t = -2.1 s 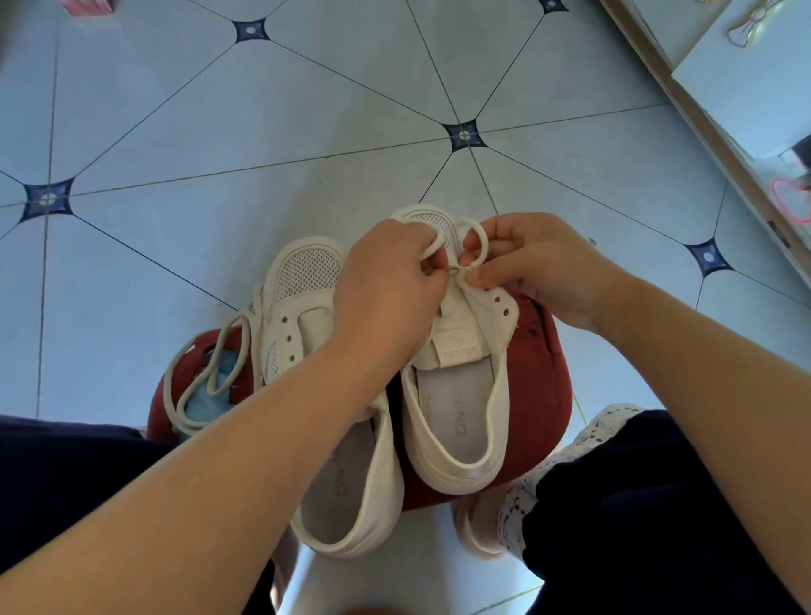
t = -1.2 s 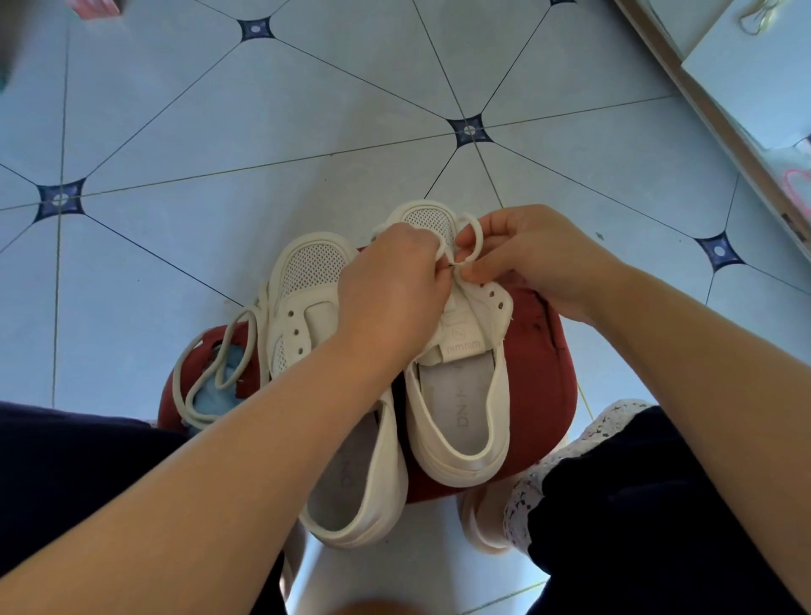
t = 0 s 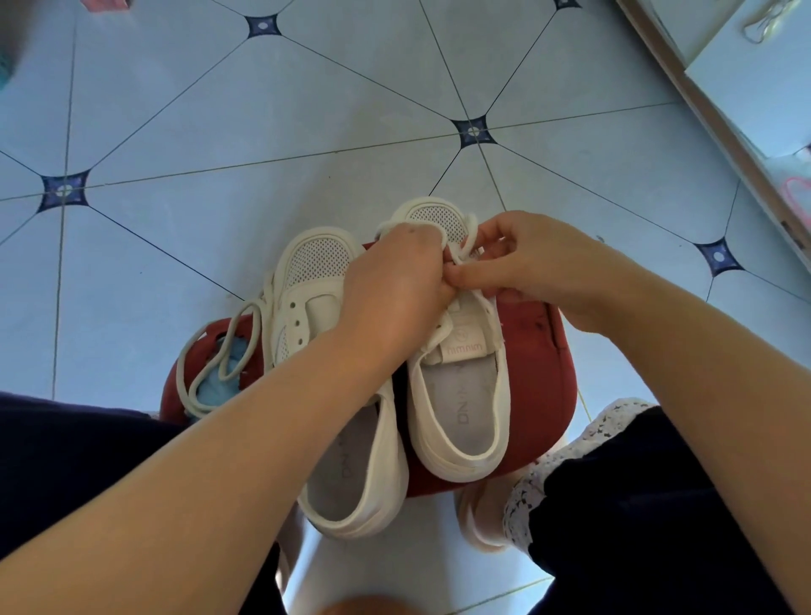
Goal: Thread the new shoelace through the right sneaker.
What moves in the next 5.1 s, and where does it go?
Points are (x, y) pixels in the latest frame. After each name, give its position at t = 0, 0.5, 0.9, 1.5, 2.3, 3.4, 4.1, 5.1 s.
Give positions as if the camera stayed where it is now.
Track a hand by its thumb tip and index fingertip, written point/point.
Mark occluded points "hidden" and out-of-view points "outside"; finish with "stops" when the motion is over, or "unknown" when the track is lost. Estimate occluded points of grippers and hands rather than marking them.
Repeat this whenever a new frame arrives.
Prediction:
white shoelace: (456, 251) (462, 261) (462, 261) (450, 256) (409, 246) (396, 242) (404, 235) (413, 240)
left hand: (450, 258)/(441, 262) (437, 254)/(438, 258) (439, 246)/(428, 239) (418, 259)/(403, 264) (406, 216)/(425, 214) (407, 252)/(410, 236) (405, 241)/(416, 236) (423, 245)/(425, 247)
right hand: (435, 274)/(454, 258) (466, 267)/(474, 233) (467, 266)/(466, 242) (473, 255)/(461, 244) (447, 276)/(442, 270) (437, 275)/(423, 265) (434, 273)/(419, 264) (429, 264)/(430, 258)

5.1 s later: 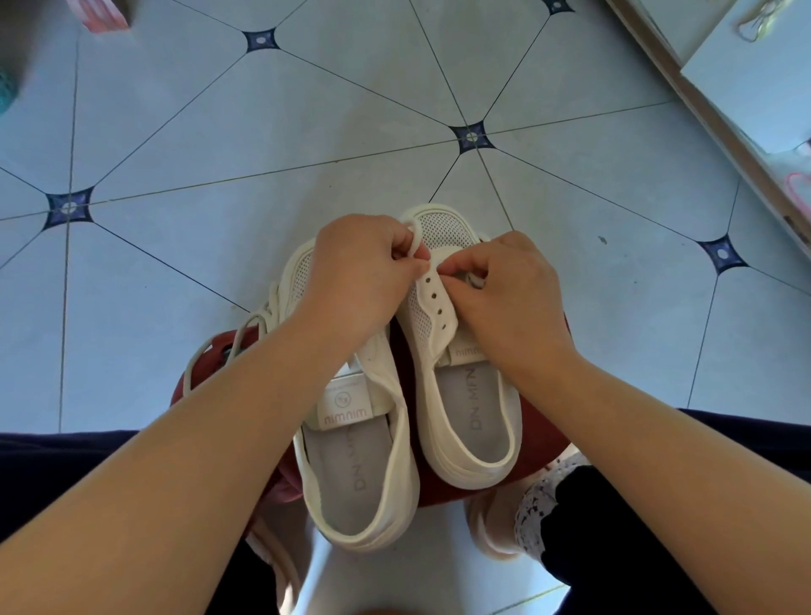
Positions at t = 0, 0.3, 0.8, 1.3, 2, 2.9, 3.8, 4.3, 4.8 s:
white mesh sneaker: (461, 349) (461, 349) (458, 351) (456, 351) (460, 353) (465, 358) (466, 361) stops
white shoelace: (417, 247) (419, 259) (428, 277) (423, 271) (452, 280) (455, 257) (464, 252) (463, 263) (468, 274)
left hand: (427, 253)/(429, 254) (473, 283)/(434, 270) (422, 285)/(423, 277) (411, 291)/(436, 260) (417, 282)/(422, 257) (469, 261)/(490, 249) (509, 281)/(426, 267) (454, 283)/(444, 286) (477, 290)/(455, 286)
right hand: (433, 271)/(434, 265) (448, 276)/(437, 260) (437, 276)/(425, 261) (425, 273)/(435, 267) (474, 285)/(480, 293) (439, 284)/(429, 267) (439, 248)/(452, 266) (460, 248)/(476, 266) (478, 253)/(466, 266)

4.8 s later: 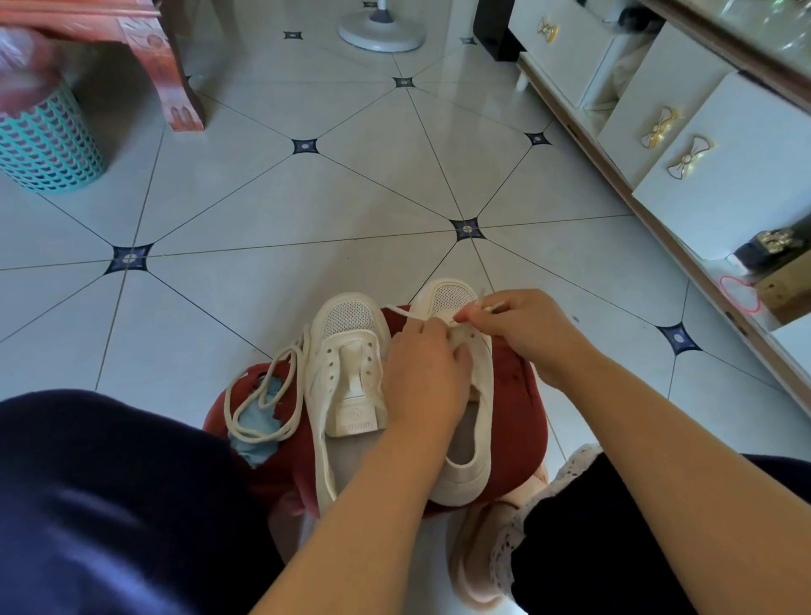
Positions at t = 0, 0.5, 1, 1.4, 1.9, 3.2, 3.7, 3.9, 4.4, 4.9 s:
white shoelace: (454, 321) (456, 316) (450, 332) (463, 347) (469, 346) (484, 366) (454, 336) (454, 355) (469, 366) (434, 341)
left hand: (461, 334)/(445, 332) (502, 354)/(478, 336) (470, 360)/(470, 340) (471, 365)/(472, 349) (470, 358)/(467, 344) (468, 359)/(450, 337) (430, 327)/(429, 335) (420, 330)/(419, 341) (418, 333)/(421, 349) (419, 334)/(420, 340)
right hand: (461, 307)/(453, 315) (456, 291)/(460, 304) (455, 317)/(455, 335) (475, 343)/(468, 364) (485, 324)/(471, 345) (478, 349)/(485, 323) (460, 317)/(460, 331) (470, 366)/(468, 379) (487, 338)/(482, 320) (439, 336)/(453, 366)

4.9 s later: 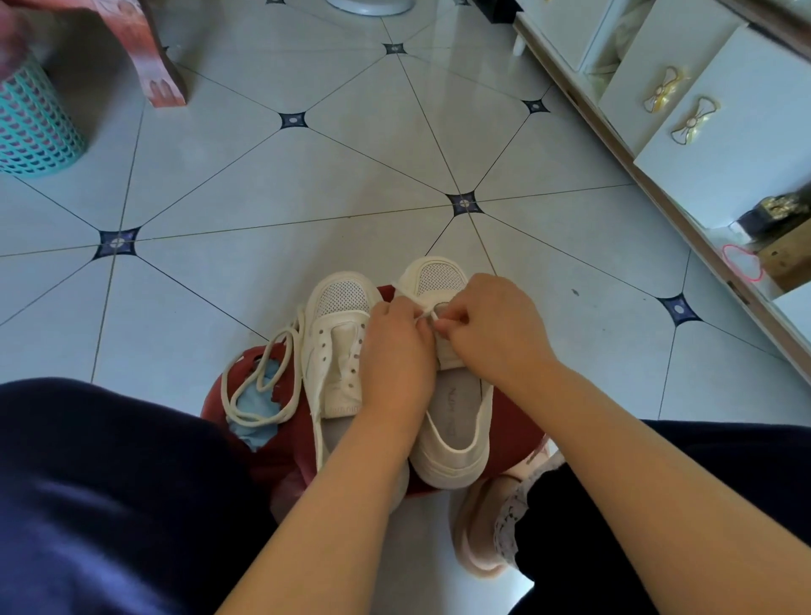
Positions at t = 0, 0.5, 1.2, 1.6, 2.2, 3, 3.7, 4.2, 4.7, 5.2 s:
white shoelace: (433, 317) (477, 346) (440, 332) (482, 330) (480, 325) (475, 337) (461, 325) (469, 335) (464, 347) (452, 342)
left hand: (418, 311)/(418, 317) (421, 312)/(420, 315) (414, 312)/(415, 321) (429, 316)/(430, 322) (436, 319)/(431, 308) (460, 308)/(463, 320) (452, 308)/(447, 318) (471, 287)/(439, 320) (445, 347)/(447, 363) (483, 306)/(439, 324)
right hand: (438, 312)/(453, 342) (484, 344)/(484, 354) (449, 336)/(470, 360) (500, 277)/(505, 300) (499, 294)/(485, 285) (475, 316)/(476, 318) (450, 309)/(491, 316) (480, 312)/(492, 328) (477, 316)/(483, 329) (472, 312)/(481, 325)

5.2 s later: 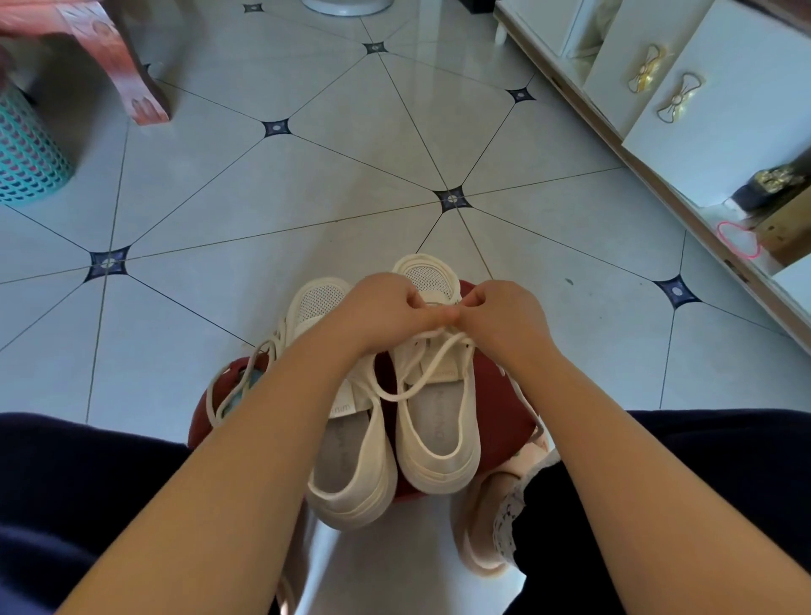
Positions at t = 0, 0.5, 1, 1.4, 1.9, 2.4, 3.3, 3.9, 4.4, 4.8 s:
white shoelace: (431, 344) (436, 359) (432, 356) (431, 357) (439, 356) (463, 352) (415, 336) (448, 363) (479, 337) (465, 278)
left hand: (458, 305)/(417, 326) (433, 367)/(438, 376) (428, 322)/(410, 310) (422, 317)/(405, 309) (421, 318)/(405, 333) (404, 314)/(399, 323) (389, 308)/(388, 326) (384, 302)/(382, 330) (409, 279)/(420, 258) (464, 309)/(468, 267)
right hand: (451, 311)/(460, 324) (449, 312)/(455, 324) (429, 306)/(427, 303) (430, 312)/(430, 314) (423, 325)/(423, 333) (438, 329)/(446, 340) (420, 341)/(434, 361) (420, 356)/(431, 374) (478, 254)/(458, 229) (444, 173)/(420, 98)

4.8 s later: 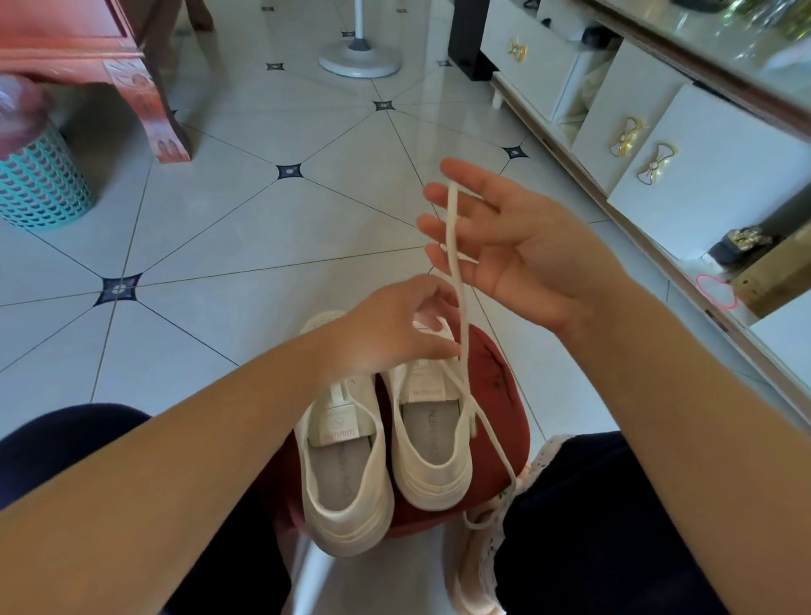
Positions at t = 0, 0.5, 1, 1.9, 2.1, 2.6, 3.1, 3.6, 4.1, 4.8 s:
white shoelace: (463, 317) (436, 308) (412, 317) (423, 346) (415, 341) (406, 332) (406, 328) (418, 338) (405, 337) (400, 339)
left hand: (461, 345)/(465, 308) (448, 298)/(445, 315) (403, 299)/(396, 302) (388, 317)/(396, 315) (384, 327)/(386, 327) (390, 324)/(396, 331) (388, 314)/(394, 319) (389, 323)/(393, 327) (389, 329)/(394, 334) (396, 336)/(405, 340)
right hand: (447, 229)/(429, 168) (445, 204)/(445, 165) (460, 271)/(466, 247) (416, 327)/(413, 320) (415, 348)/(412, 342) (401, 345)/(402, 340) (409, 340)/(415, 331) (429, 329)/(427, 329) (404, 343)/(407, 339) (406, 336)/(408, 341)

